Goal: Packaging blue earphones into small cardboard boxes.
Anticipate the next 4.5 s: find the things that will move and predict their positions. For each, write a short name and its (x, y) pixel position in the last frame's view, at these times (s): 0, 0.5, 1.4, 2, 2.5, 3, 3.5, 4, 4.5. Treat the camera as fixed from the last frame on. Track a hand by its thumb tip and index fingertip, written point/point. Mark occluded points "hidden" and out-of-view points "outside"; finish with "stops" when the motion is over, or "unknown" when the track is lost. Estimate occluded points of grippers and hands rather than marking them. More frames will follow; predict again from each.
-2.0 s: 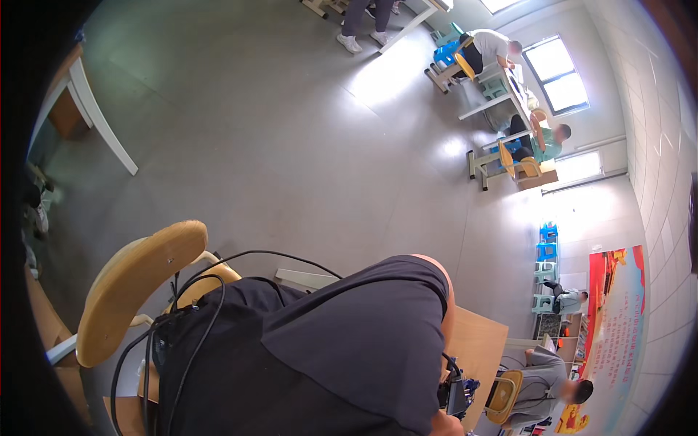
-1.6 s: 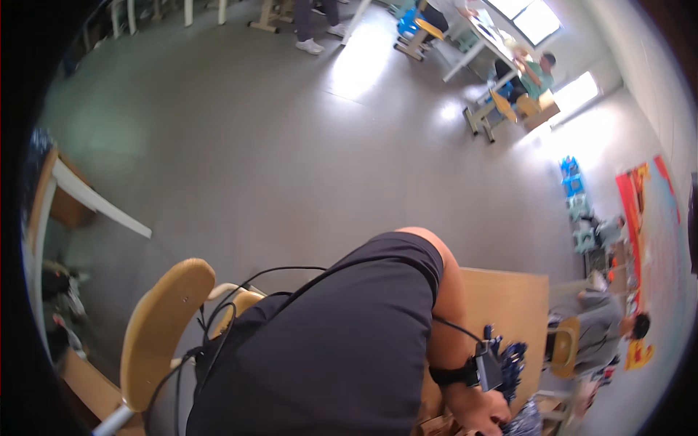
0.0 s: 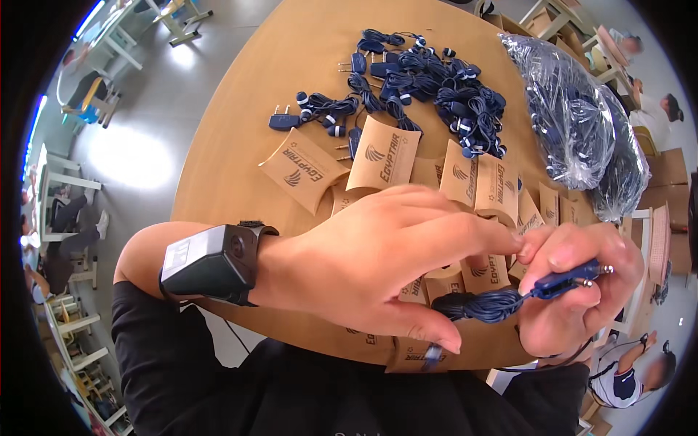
bundled blue earphones: (496, 302) (505, 282) (467, 247) (409, 314) (400, 350) (392, 376) (386, 396) (532, 327) (566, 340)
small brown cardboard pillow box: hidden hidden hidden (597, 259) (597, 259) (615, 257) (637, 254) (582, 212) (476, 229)
left hand: (444, 348)/(508, 238) (463, 299)/(488, 257) (455, 278)/(474, 196) (515, 99)/(488, 102) (622, 279)/(622, 271) (578, 252)/(591, 268) (644, 246)/(642, 233) (579, 239)/(586, 199) (445, 263)/(488, 230)
right hand: (583, 336)/(615, 232) (582, 302)/(605, 212) (470, 276)/(507, 229) (408, 363)/(422, 341) outside/(361, 427) outside/(406, 435) (396, 424)/(389, 424) (515, 343)/(554, 340) (523, 386)/(611, 380)

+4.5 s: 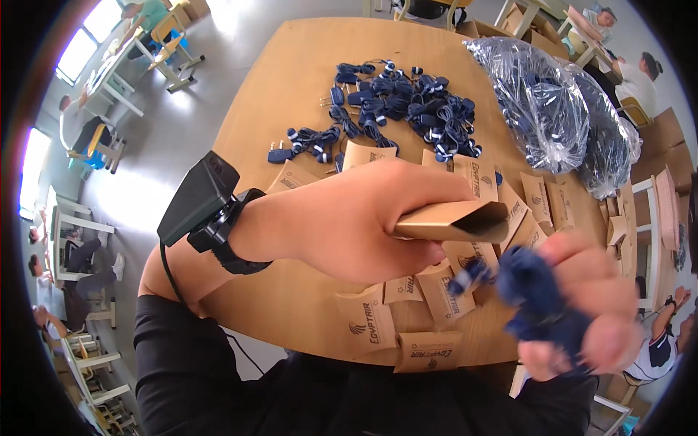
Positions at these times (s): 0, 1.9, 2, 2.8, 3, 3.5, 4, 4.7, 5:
bundled blue earphones: (534, 300) (535, 287) (532, 286) (494, 297) (487, 308) (466, 295) (474, 267) (441, 194) (386, 154)
small brown cardboard pillow box: (453, 222) (445, 274) (446, 275) (458, 284) (463, 293) (458, 281) (451, 264) (436, 203) (384, 170)
left hand: (426, 256)/(463, 221) (444, 288)/(457, 242) (444, 289)/(457, 244) (441, 298)/(467, 254) (437, 301)/(467, 260) (433, 306)/(471, 265) (448, 300)/(463, 259) (449, 245)/(443, 189) (416, 206)/(410, 165)
right hand: (505, 358)/(593, 333) (575, 324)/(585, 319) (573, 318)/(582, 311) (511, 323)/(511, 308) (506, 331)/(504, 316) (483, 310)/(481, 287) (442, 298)/(470, 259) (468, 288)/(472, 245) (393, 380)/(361, 365)

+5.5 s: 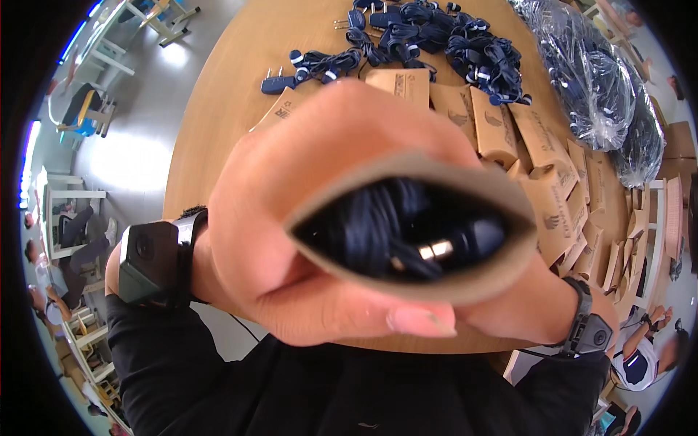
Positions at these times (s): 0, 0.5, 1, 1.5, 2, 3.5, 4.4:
bundled blue earphones: (398, 231) (445, 308) hidden hidden hidden hidden hidden
small brown cardboard pillow box: (412, 227) (442, 301) (437, 307) (454, 302) (451, 302) (448, 282) (451, 256)
left hand: (387, 357)/(436, 163) (437, 313)/(450, 274) (423, 297)/(439, 279) (425, 289)/(438, 262) (422, 290)/(439, 267) (419, 287)/(428, 263) (444, 277)/(446, 247)
right hand: (434, 275)/(412, 252) (486, 300)/(473, 293) (465, 299)/(455, 286) (488, 337)/(489, 301) (462, 313)/(465, 302) (456, 283)/(444, 281) (458, 295)/(455, 269)

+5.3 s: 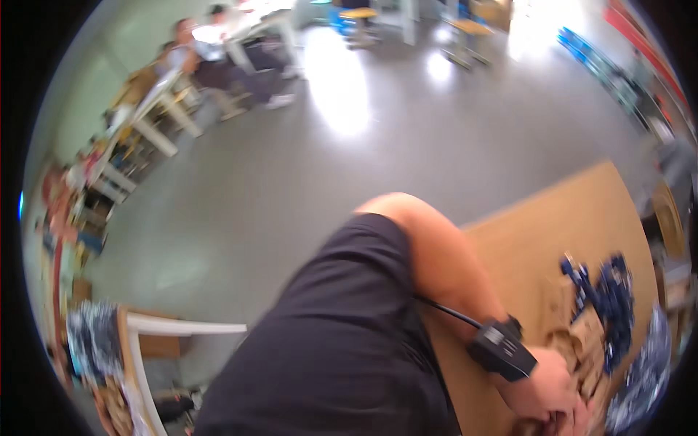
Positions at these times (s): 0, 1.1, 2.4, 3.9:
left hand: (539, 411)/(548, 400) (529, 407)/(555, 389) (532, 393)/(550, 398) (539, 384)/(546, 399)
right hand: (554, 410)/(564, 400) (545, 412)/(561, 413) (545, 413)/(555, 406) (543, 404)/(556, 411)

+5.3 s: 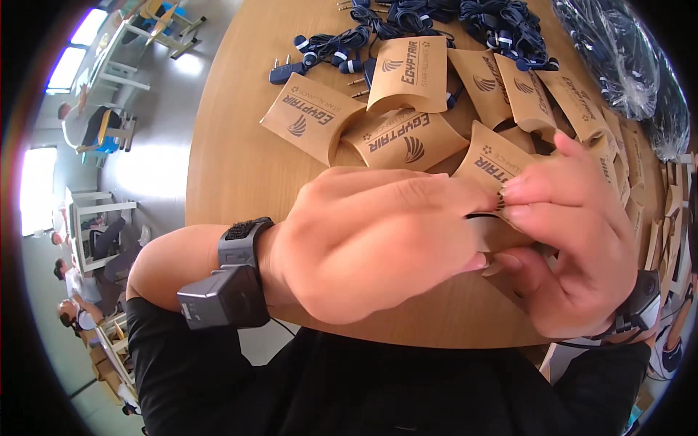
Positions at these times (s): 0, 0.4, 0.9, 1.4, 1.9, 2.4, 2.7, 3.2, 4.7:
small brown cardboard pillow box: (496, 234) (501, 219) (489, 227) (497, 233) (490, 225) (491, 234) (492, 229) (502, 229) (517, 272)
left hand: (455, 247)/(460, 219) (455, 245)/(483, 210) (469, 245)/(467, 229) (452, 242)/(470, 213) (456, 253)/(468, 198) (458, 254)/(453, 230) (463, 251)/(460, 228) (471, 241)/(448, 226) (473, 346)/(559, 202)
right hand: (504, 250)/(522, 213) (505, 245)/(525, 209) (502, 242)/(521, 239) (510, 247)/(511, 220) (531, 226)/(512, 206) (520, 231)/(508, 221) (520, 227)/(511, 216) (528, 223)/(519, 208) (496, 281)/(516, 172)

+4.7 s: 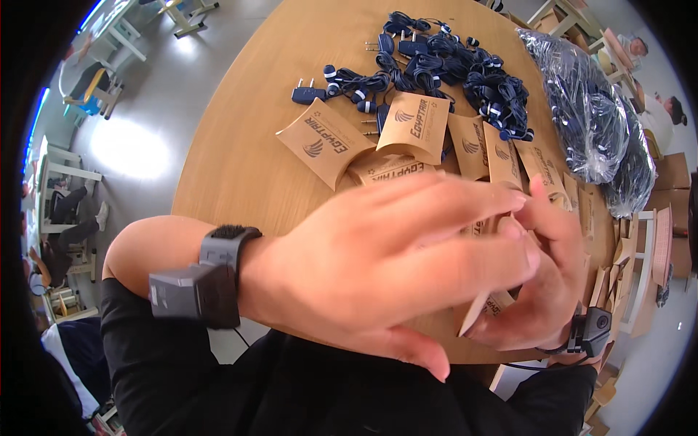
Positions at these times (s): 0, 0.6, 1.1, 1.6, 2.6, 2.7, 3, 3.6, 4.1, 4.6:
small brown cardboard pillow box: (485, 289) (472, 275) (469, 234) (467, 222) (474, 225) (479, 226) (500, 242) stops
bundled blue earphones: (335, 85) (335, 85) (348, 84) (360, 84) (389, 46) (400, 54) (458, 261) (493, 250) (541, 278) (518, 248)
left hand: (447, 346)/(519, 243) (441, 315)/(501, 244) (438, 142)/(438, 94) (336, 85)/(362, 68) (386, 43)/(401, 31) (392, 60)/(412, 39) (445, 248)/(548, 211) (480, 262)/(520, 235) (539, 278)/(529, 182) (470, 269)/(500, 190)
right hand: (460, 302)/(493, 222) (467, 274)/(517, 215) (475, 284)/(490, 204) (458, 294)/(473, 246) (469, 287)/(482, 234) (473, 284)/(492, 221) (506, 278)/(511, 149) (558, 281)/(583, 211) (581, 304)/(607, 307) (528, 334)/(573, 283)

